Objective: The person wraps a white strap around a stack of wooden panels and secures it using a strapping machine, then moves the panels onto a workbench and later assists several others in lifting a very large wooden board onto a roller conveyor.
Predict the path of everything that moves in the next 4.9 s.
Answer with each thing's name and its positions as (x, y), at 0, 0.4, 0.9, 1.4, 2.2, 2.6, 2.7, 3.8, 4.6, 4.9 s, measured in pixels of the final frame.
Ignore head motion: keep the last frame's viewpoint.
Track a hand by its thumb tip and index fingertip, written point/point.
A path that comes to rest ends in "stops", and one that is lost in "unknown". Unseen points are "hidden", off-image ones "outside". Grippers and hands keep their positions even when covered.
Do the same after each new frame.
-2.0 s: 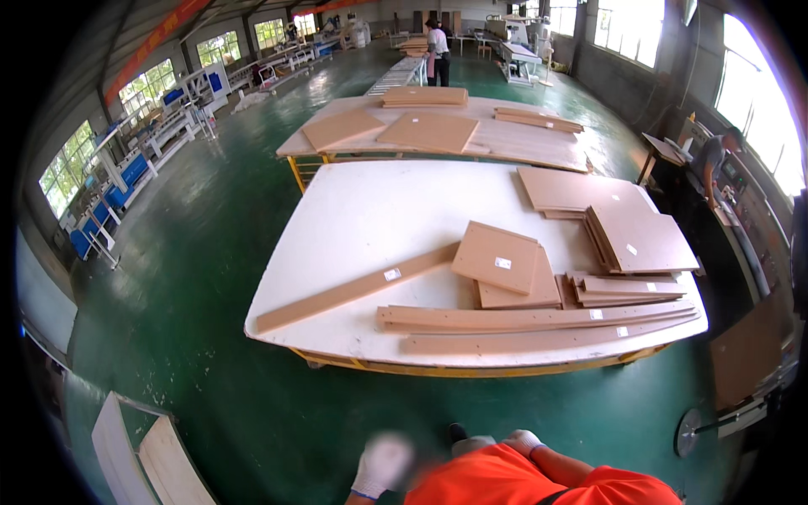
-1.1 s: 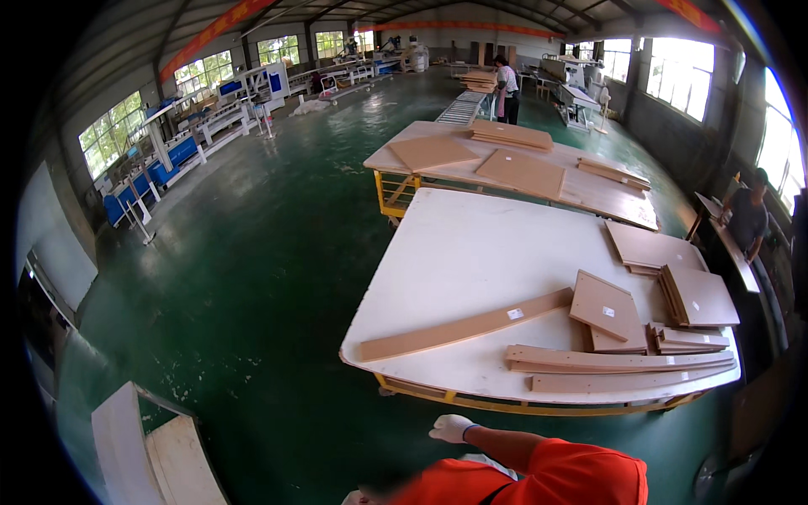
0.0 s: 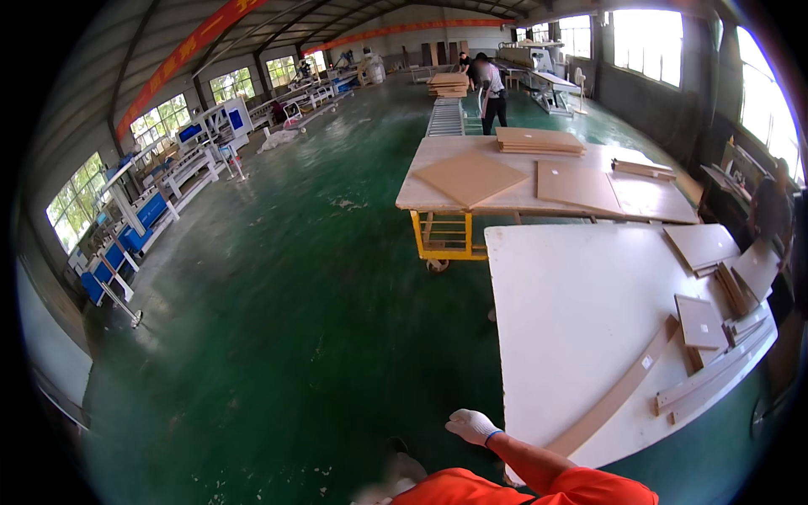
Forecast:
plain square wooden panel: (470, 177) (470, 177) (470, 177) (470, 177) (465, 170) (449, 167) (447, 166) (457, 168) (452, 167) (453, 162)
square wooden panel with white label: (577, 186) (577, 186) (577, 186) (577, 186) (577, 186) (577, 186) (577, 186) (573, 190) (583, 201) (589, 206)
left hand: (391, 496)/(384, 493) (356, 364)/(356, 361) (418, 313)/(420, 310) (465, 240)/(464, 239) (463, 231)/(470, 224) (434, 227)/(443, 223) (433, 225)/(442, 222) (422, 229)/(422, 228) (409, 230)/(409, 231) (412, 226)/(411, 227)
right hand: (449, 426)/(454, 419) (466, 379)/(474, 379) (494, 333)/(499, 340) (510, 337)/(515, 347) (493, 234)/(499, 243) (451, 241)/(455, 249) (444, 240)/(449, 248) (544, 222)/(549, 219) (561, 233)/(582, 237) (572, 236)/(587, 242)

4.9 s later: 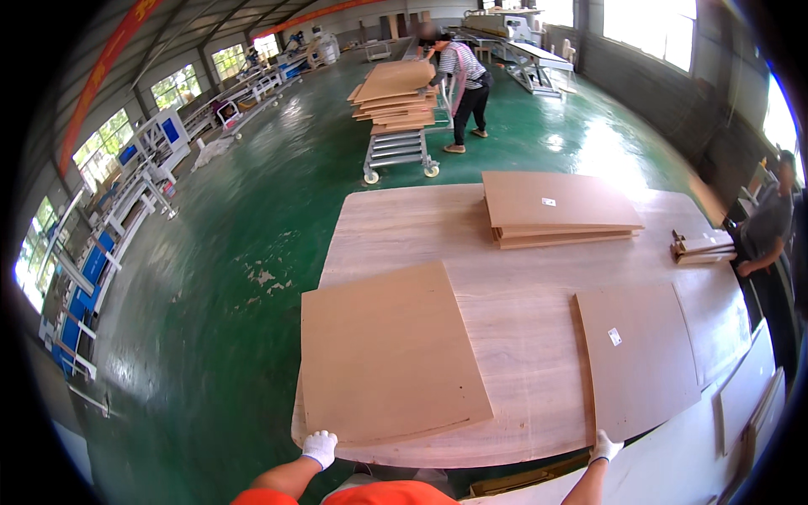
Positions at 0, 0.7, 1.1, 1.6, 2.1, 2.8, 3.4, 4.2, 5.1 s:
plain square wooden panel: (389, 353) (358, 357) (358, 357) (358, 357) (323, 285) (311, 288) hidden hidden hidden
square wooden panel with white label: (638, 357) (570, 395) (504, 382) (398, 368) (390, 359) (381, 362) (390, 366) (418, 360) (418, 360)
left hand: (332, 446)/(332, 442) (505, 417)/(489, 424) (421, 415)/(408, 429) (323, 411)/(323, 427) (342, 462)/(310, 427) (323, 446)/(302, 407) (328, 423)/(320, 416) (257, 367)/(254, 374) (256, 279)/(256, 282)
right hand: (600, 430)/(619, 433) (495, 470)/(496, 470) (556, 464)/(544, 456) (480, 422)/(479, 435) (488, 401)/(511, 392) (476, 413)/(496, 412) (469, 429)/(494, 429) (362, 398)/(396, 400) (351, 205)/(369, 207)

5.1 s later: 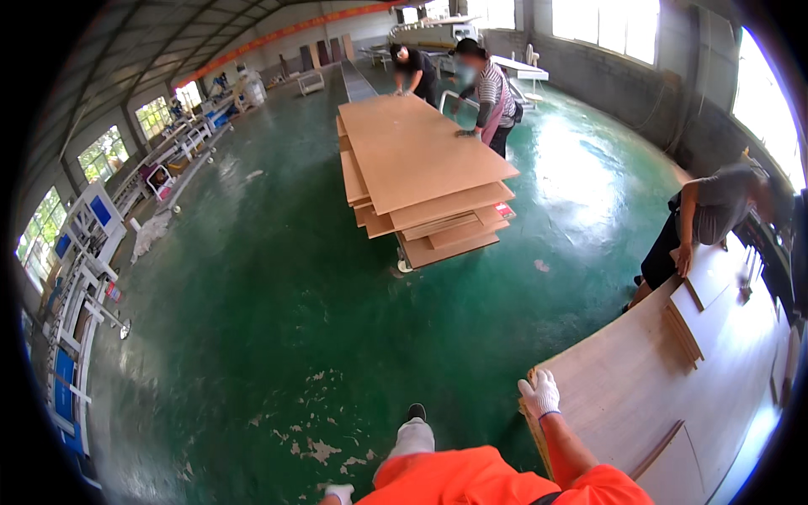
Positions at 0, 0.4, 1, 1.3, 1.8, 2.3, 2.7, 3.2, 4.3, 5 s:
stack of large wooden boards: (412, 153) (412, 153) (420, 157) (430, 158) (432, 162) (432, 163) (434, 166) (437, 166) (430, 161) (428, 160)
roller-top cart with white handle: (405, 259) (405, 259) (405, 259) (467, 102) (466, 109) (463, 106) stops
left hand: (353, 497)/(350, 496) (359, 287)/(351, 290) (394, 216)/(376, 211) (396, 217)/(376, 219) (388, 217)/(370, 219) (390, 220)/(371, 221) (392, 223)/(373, 223) (394, 227)/(375, 228) (395, 219)/(376, 220) (394, 218)/(377, 218)
right hand: (523, 384)/(542, 373) (517, 326)/(531, 331) (493, 221)/(502, 227) (502, 210)/(510, 208) (502, 224)/(504, 226) (502, 222)/(505, 225) (506, 225)/(508, 228) (508, 230)/(511, 233) (504, 223)/(507, 226) (503, 222)/(506, 223)

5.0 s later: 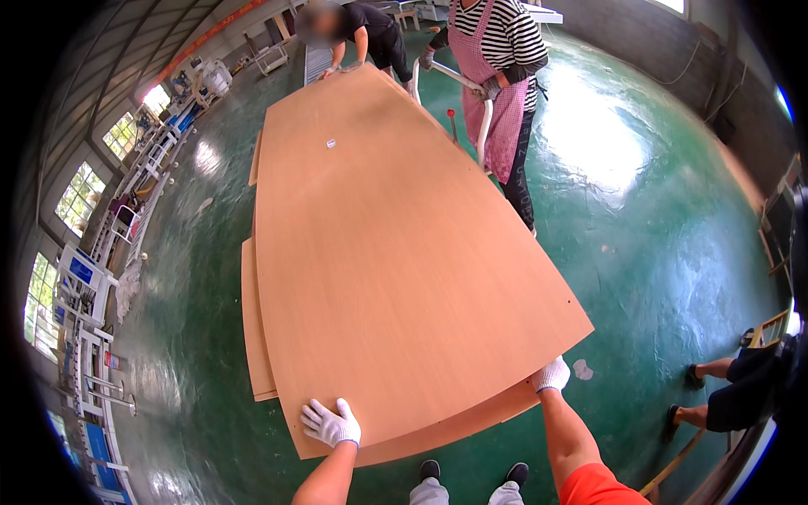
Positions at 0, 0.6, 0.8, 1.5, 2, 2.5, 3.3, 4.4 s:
stack of large wooden boards: (391, 242) (392, 242) (391, 241) (390, 244) (401, 250) (408, 255) (412, 252) (384, 251)
roller-top cart with white handle: (456, 80) (453, 76) (451, 75) (451, 78) (470, 79) (487, 85) (514, 97) (499, 135)
left hand: (340, 402)/(312, 402) (343, 403)/(314, 404) (343, 405)/(314, 404) (348, 412)/(317, 410) stops
right hand: (539, 361)/(543, 359) (540, 361)/(545, 360) (541, 361)/(546, 361) (544, 371)/(549, 370) (549, 386)/(555, 383) (548, 405)/(555, 402) (518, 440)/(522, 443) (441, 467)/(446, 472)

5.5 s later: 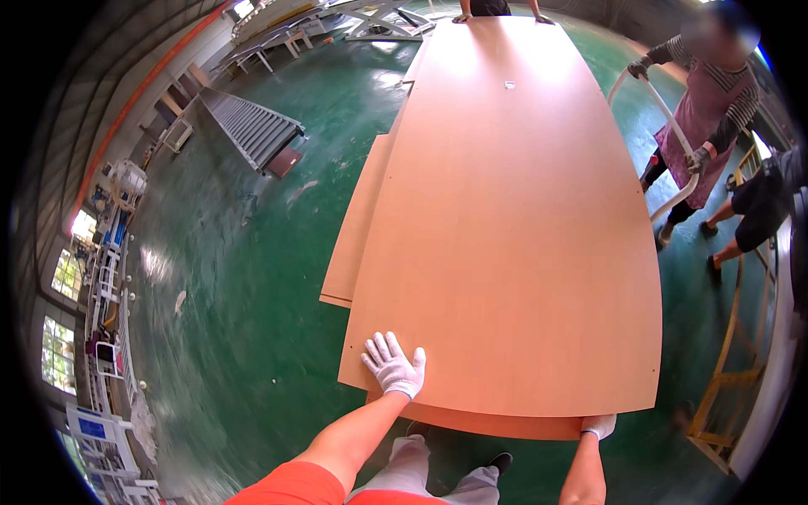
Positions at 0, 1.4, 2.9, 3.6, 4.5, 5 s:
stack of large wooden boards: (509, 208) (457, 159) (506, 111) (464, 120) (442, 102) (427, 112)
roller-top cart with white handle: (667, 117) (309, 339) (315, 175) (341, 143) (315, 161) (315, 164)
left hand: (421, 352)/(387, 333) (326, 236)/(327, 205) (380, 117)/(393, 102) (415, 100)/(432, 87) (389, 101)/(410, 94) (393, 102)/(410, 97)
right hand: (599, 403)/(601, 406) (469, 411)/(476, 421) (410, 282)/(414, 298) (407, 248)/(405, 271) (363, 154)/(357, 157) (358, 152)/(359, 159)

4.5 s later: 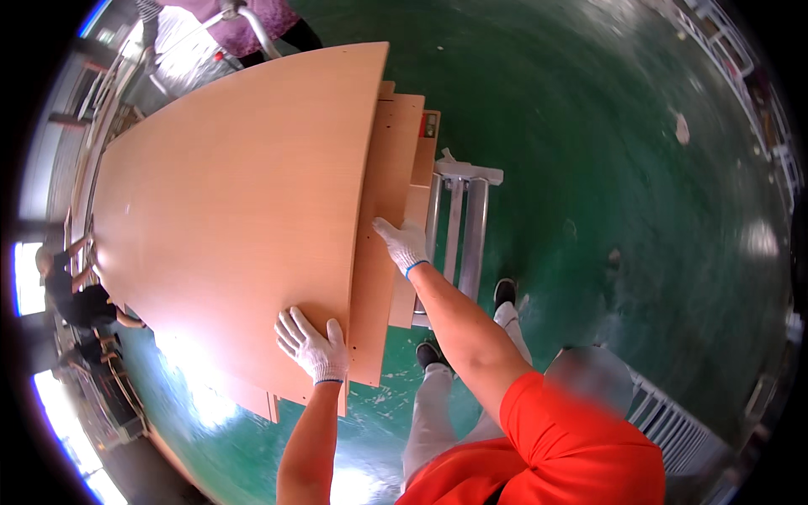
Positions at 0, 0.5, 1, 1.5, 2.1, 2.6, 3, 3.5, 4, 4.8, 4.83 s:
stack of large wooden boards: (242, 221) (262, 211) (258, 229) (230, 265) (221, 280) (229, 262) (237, 247) (236, 248) (238, 241) (241, 253) (241, 251)
roller-top cart with white handle: (454, 244) (468, 267) (458, 303) (443, 344) (432, 366) (448, 343) (451, 326) (452, 326) (451, 325) (452, 340) (453, 339)
left hand: (327, 326)/(289, 312) (329, 336)/(296, 319) (320, 347)/(290, 331) (328, 388)/(308, 367) (329, 391)/(314, 374) (339, 370)/(325, 349) (336, 359)/(325, 332) (334, 355)/(323, 327) (329, 362)/(320, 334) (338, 383)/(331, 356) (339, 383)/(332, 357)
right hand: (372, 219)/(390, 240) (387, 246)/(396, 258) (368, 318)/(375, 324) (356, 349)/(365, 353) (364, 356)/(373, 361) (375, 328)/(386, 334) (374, 312)/(387, 320) unknown

